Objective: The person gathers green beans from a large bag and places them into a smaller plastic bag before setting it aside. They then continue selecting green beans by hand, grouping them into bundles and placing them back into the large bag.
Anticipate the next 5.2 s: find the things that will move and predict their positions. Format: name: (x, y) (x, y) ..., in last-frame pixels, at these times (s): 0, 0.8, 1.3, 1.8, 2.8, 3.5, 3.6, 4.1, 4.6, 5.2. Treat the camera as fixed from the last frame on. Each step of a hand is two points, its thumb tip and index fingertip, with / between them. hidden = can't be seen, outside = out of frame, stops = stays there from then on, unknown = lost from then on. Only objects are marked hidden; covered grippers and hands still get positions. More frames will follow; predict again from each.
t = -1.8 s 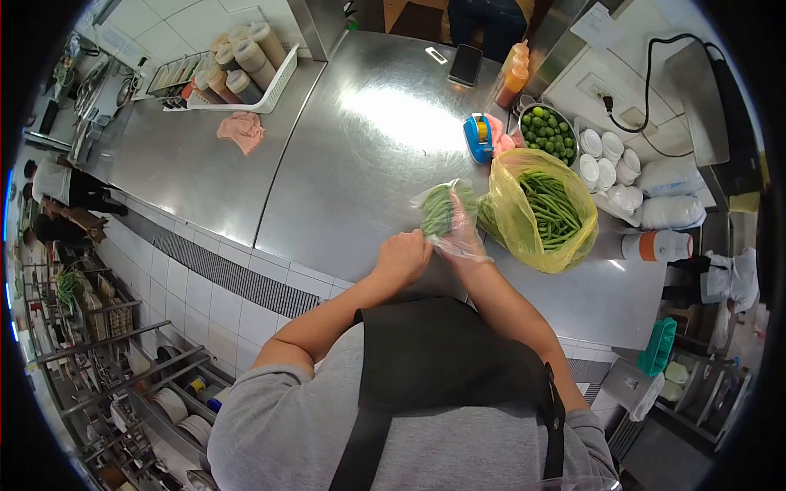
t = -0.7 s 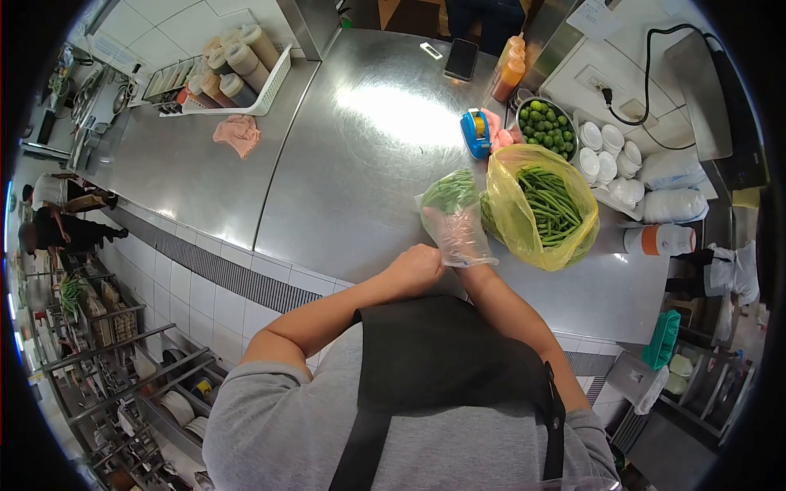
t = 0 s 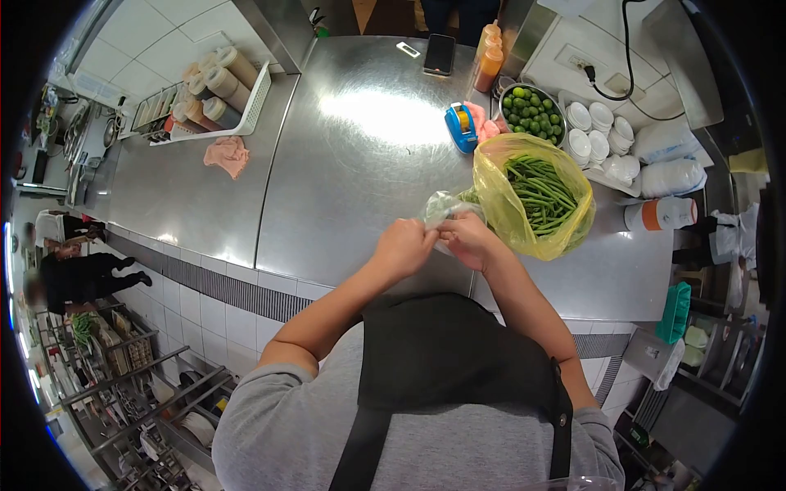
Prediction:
small clear plastic bag of green beans: (447, 212) (436, 228) (425, 231) (480, 271) (520, 283) stops
bundle of green beans: hidden hidden hidden hidden hidden (558, 196) (565, 194) (534, 178) (516, 173) (543, 187)
left hand: (433, 232)/(416, 241) (399, 214)/(398, 195) (397, 215)/(398, 203) (457, 247)/(456, 239) (505, 266)/(508, 255) (556, 205)/(554, 201) (561, 208)/(559, 209) (547, 183)/(543, 178) (510, 156)/(518, 154) (557, 200)/(556, 182)
right hand: (433, 229)/(427, 226) (473, 229)/(478, 224) (457, 225)/(461, 221) (520, 279)/(529, 280) (562, 204)/(560, 199) (588, 194)/(589, 189) (588, 194)/(589, 188) (616, 184)/(611, 186) (556, 196)/(554, 186) (564, 182)/(565, 176)

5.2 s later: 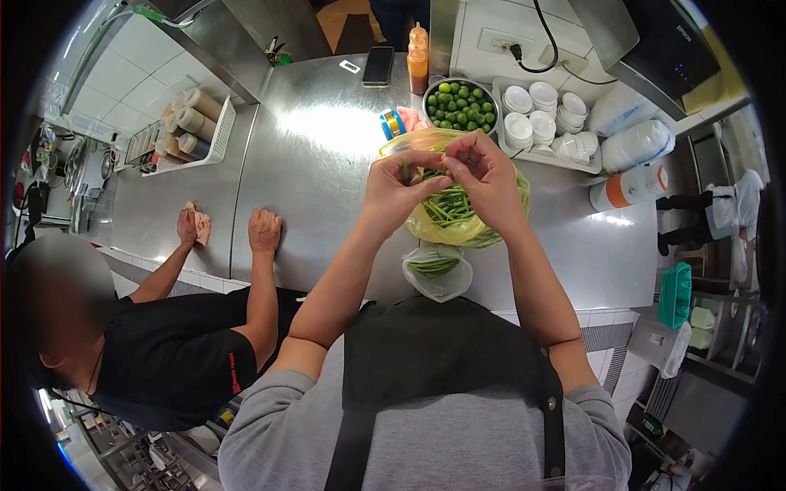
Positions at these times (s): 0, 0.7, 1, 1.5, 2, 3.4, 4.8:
bundle of green beans: (425, 172) (396, 154) (387, 155) (385, 167) (388, 181) (382, 178) (388, 181)
left hand: (445, 182)/(442, 165) (420, 150)/(421, 142) (395, 141)/(391, 132) (369, 142)/(380, 134) (384, 149)/(395, 158) (393, 141)/(404, 143) (382, 144)/(385, 157)
right hand: (447, 163)/(450, 157) (470, 171)/(467, 163) (429, 190)/(433, 187) (459, 178)/(471, 173) (466, 189)/(472, 181) (475, 165)/(477, 161) (434, 188)/(432, 188)

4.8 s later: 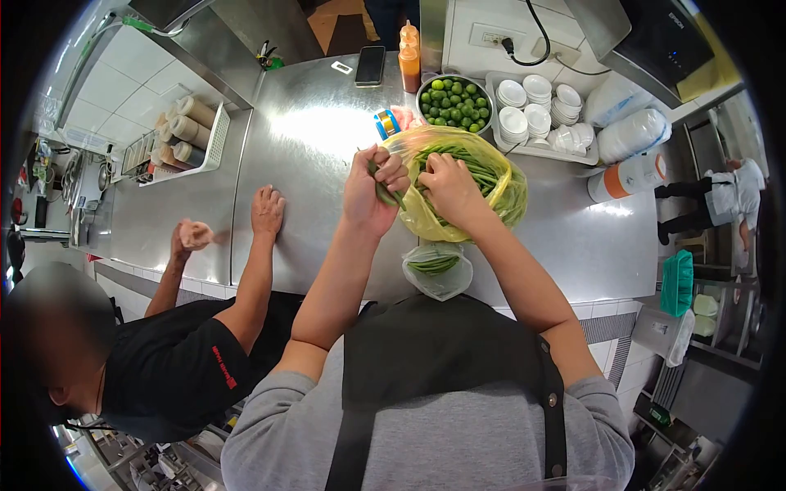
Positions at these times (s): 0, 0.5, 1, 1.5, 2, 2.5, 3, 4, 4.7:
bundle of green beans: (383, 182) (413, 173) (423, 179) (377, 174) (360, 176) (370, 182) (418, 172) (377, 160) (355, 175)
left hand: (376, 144)/(379, 157) (454, 173)/(451, 163) (446, 179)/(447, 171) (393, 141)/(400, 133) (370, 143)/(373, 128) (368, 139)/(368, 166) (448, 175)/(441, 166) (412, 149)/(412, 150) (356, 138)/(356, 141)
right hand: (431, 186)/(428, 186) (451, 180)/(455, 172) (450, 172)/(455, 162) (457, 188)/(455, 172) (450, 171)/(452, 170) (442, 186)/(437, 181) (455, 155)/(460, 153) (464, 180)/(466, 177) (429, 155)/(430, 157)

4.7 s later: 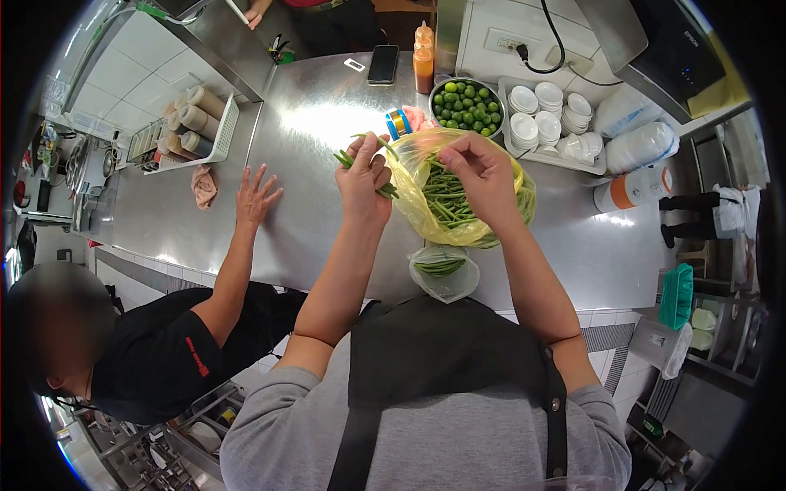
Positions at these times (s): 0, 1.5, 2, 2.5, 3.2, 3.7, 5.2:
bundle of green beans: (367, 173) (374, 158) (361, 165) (374, 178) (436, 179) (435, 181) (386, 181)
left hand: (371, 136)/(370, 139) (409, 141)/(408, 134) (375, 133)/(377, 127) (370, 142)/(377, 146) (470, 197)/(467, 184) (465, 191)/(461, 184) (384, 141)/(390, 152)
right hand: (444, 157)/(445, 159) (471, 180)/(473, 167) (452, 180)/(452, 178) (436, 210)/(449, 203) (474, 170)/(476, 163) (484, 161)/(494, 163) (433, 181)/(432, 173)

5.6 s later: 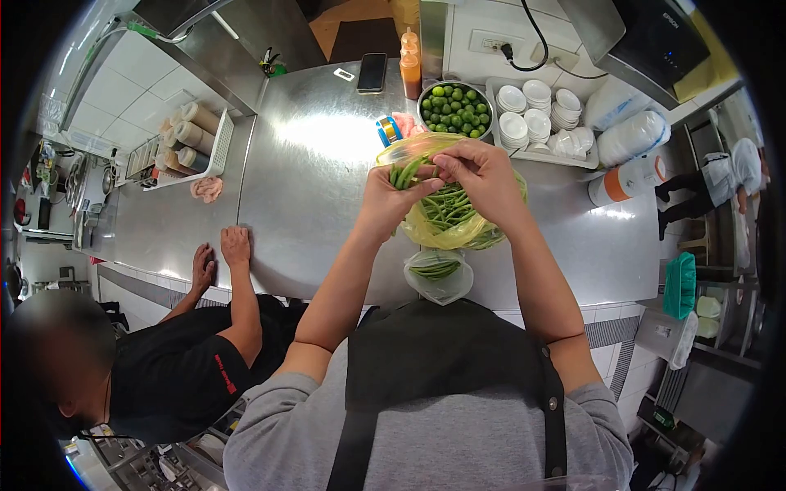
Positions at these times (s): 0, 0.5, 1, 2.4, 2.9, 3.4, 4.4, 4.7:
bundle of green beans: (407, 173) (394, 186) (384, 184) (423, 185) (369, 174) (374, 179) (392, 180) (418, 175)
left hand: (440, 180)/(438, 174) (415, 167)/(425, 166) (403, 160)/(411, 158) (445, 189)/(443, 178) (380, 147)/(388, 137) (371, 148)/(383, 141) (407, 157)/(418, 166) (451, 181)/(447, 172)
right hand: (439, 167)/(437, 160) (466, 172)/(466, 161) (432, 177)/(440, 180) (450, 159)/(456, 153) (443, 181)/(448, 180) (421, 188)/(417, 180) (451, 197)/(453, 194) (448, 162)/(448, 160)

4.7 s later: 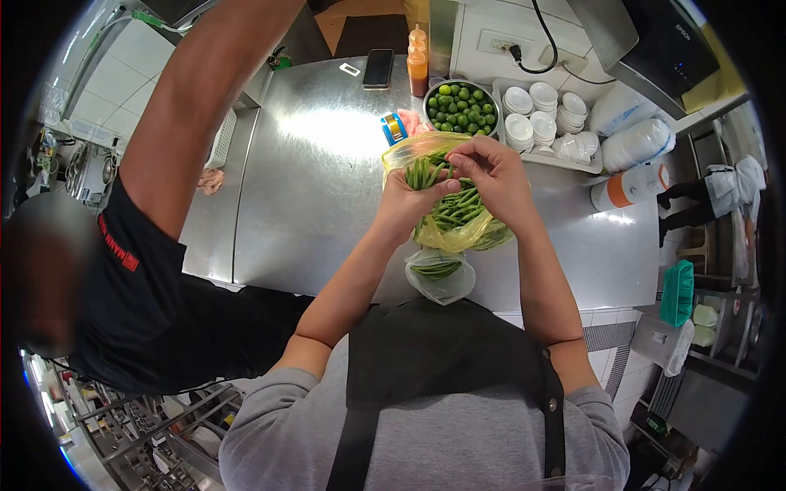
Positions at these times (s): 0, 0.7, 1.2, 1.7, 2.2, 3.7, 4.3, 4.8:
bundle of green beans: (424, 174) (377, 166) (378, 171) (360, 162) (391, 175) (373, 166) (391, 174) (408, 170)
left hand: (457, 181)/(454, 172) (390, 138)/(395, 140) (371, 135)/(382, 138) (379, 139)/(384, 140) (402, 151)/(408, 158) (398, 147)/(399, 144) (385, 150)/(391, 144) (419, 153)/(427, 165)
right hand: (455, 162)/(455, 160) (465, 184)/(462, 174) (427, 197)/(432, 194) (439, 185)/(451, 187) (449, 170)/(448, 166) (438, 170)/(447, 175) (443, 229)/(441, 225) (454, 167)/(457, 160)

